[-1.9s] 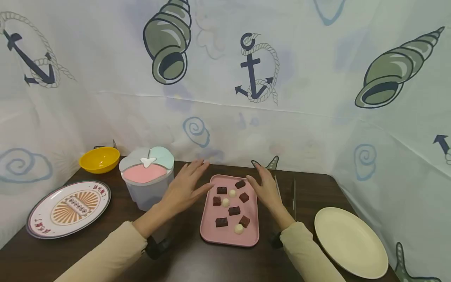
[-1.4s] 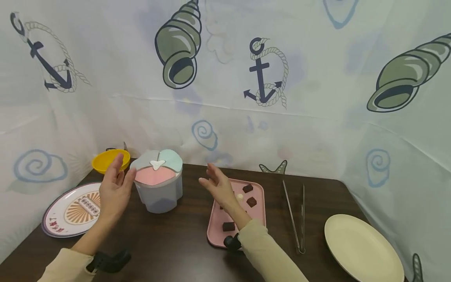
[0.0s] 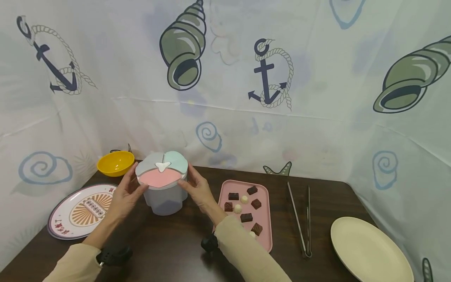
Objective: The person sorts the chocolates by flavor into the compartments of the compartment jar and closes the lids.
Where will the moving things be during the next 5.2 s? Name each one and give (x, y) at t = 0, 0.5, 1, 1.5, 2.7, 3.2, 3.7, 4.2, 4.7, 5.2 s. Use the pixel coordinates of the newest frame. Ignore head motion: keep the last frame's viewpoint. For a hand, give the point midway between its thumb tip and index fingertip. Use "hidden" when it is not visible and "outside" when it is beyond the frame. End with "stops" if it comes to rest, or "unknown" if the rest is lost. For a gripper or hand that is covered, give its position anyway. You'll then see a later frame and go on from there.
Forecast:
metal tongs: (302, 221) (302, 221) (302, 221) (302, 221) (303, 213) (290, 196) (273, 222) (273, 232) stops
round white chocolate: (252, 234) (252, 234) (252, 234) (252, 234) (252, 234) (252, 234) (252, 234) (252, 234) (246, 219) (240, 203)
left hand: (137, 173) (137, 167) (137, 163) stops
right hand: (178, 171) (178, 172) (179, 171) (183, 171) (298, 212) (285, 205) (275, 228) (276, 238) stops

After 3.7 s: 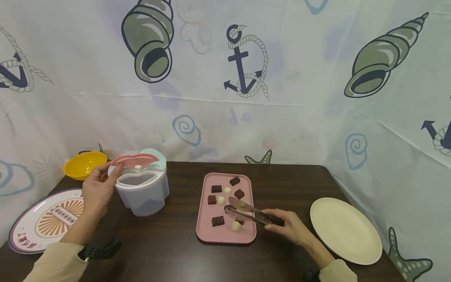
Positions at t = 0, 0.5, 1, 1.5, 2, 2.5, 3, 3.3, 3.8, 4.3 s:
metal tongs: (252, 215) (253, 223) (254, 226) (253, 225) (232, 194) (163, 175) (153, 179) (152, 180) (222, 179) (237, 198)
round white chocolate: (235, 226) (235, 226) (228, 212) (221, 197) (213, 181) (141, 161) (132, 169) (147, 209) stops
right hand: (257, 218) (258, 227) (258, 229) (258, 228) (236, 201) (173, 184) (161, 186) (162, 186) (224, 187) (240, 204)

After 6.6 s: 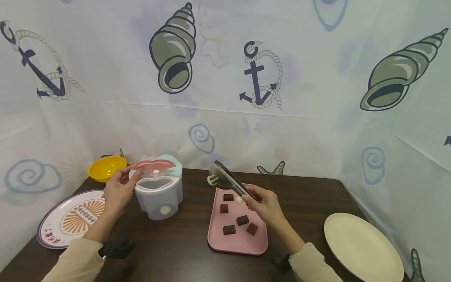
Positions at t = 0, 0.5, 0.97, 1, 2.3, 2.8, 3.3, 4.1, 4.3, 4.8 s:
metal tongs: (233, 182) (178, 179) (170, 182) (170, 182) (253, 201) (252, 202) (253, 203) (227, 182) (199, 179) (170, 182)
round white chocolate: (214, 171) (155, 167) (153, 173) (153, 173) (162, 207) stops
round white chocolate: (239, 200) (239, 200) (239, 200) (239, 200) (239, 200) (239, 200) (240, 198) (209, 168) (180, 166) (152, 174)
right hand: (236, 194) (184, 189) (177, 191) (177, 191) (256, 208) (255, 209) (256, 209) (230, 192) (205, 191) (179, 190)

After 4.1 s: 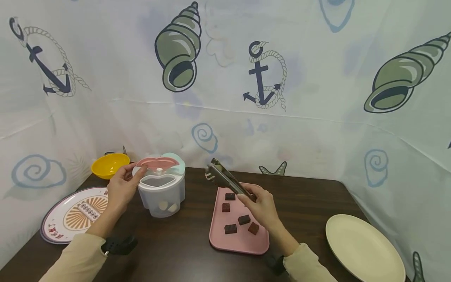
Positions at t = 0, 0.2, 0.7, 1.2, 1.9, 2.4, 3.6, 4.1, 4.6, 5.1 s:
metal tongs: (230, 180) (203, 177) (174, 180) (173, 179) (240, 173) (291, 194) (291, 215) stops
round white chocolate: (213, 166) (184, 163) (156, 171) (160, 212) stops
right hand: (232, 191) (207, 189) (182, 188) (180, 189) (238, 185) (286, 202) (208, 177) (174, 161) (175, 172) (175, 173)

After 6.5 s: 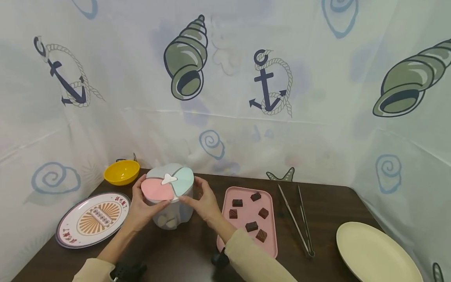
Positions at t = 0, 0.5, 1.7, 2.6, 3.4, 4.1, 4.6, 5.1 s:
metal tongs: (300, 221) (300, 221) (300, 221) (300, 221) (300, 221) (300, 221) (296, 211) (296, 202)
right hand: (182, 186) (181, 184) (178, 191) (177, 191) (176, 191) (271, 187) (294, 214) (294, 213)

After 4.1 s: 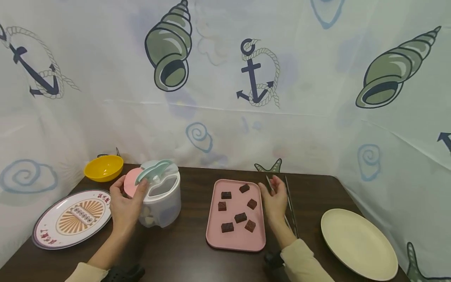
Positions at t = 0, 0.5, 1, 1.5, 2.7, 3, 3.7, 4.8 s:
metal tongs: (289, 205) (283, 202) (283, 194) (267, 214) (268, 226) (256, 213) (189, 186) (196, 189)
square brown chocolate: (250, 226) (250, 226) (250, 226) (250, 226) (249, 224) (236, 207) (169, 175) hidden
right hand: (259, 180) (281, 205) (281, 205) (272, 223) (272, 233) (261, 221) (196, 197) (205, 199)

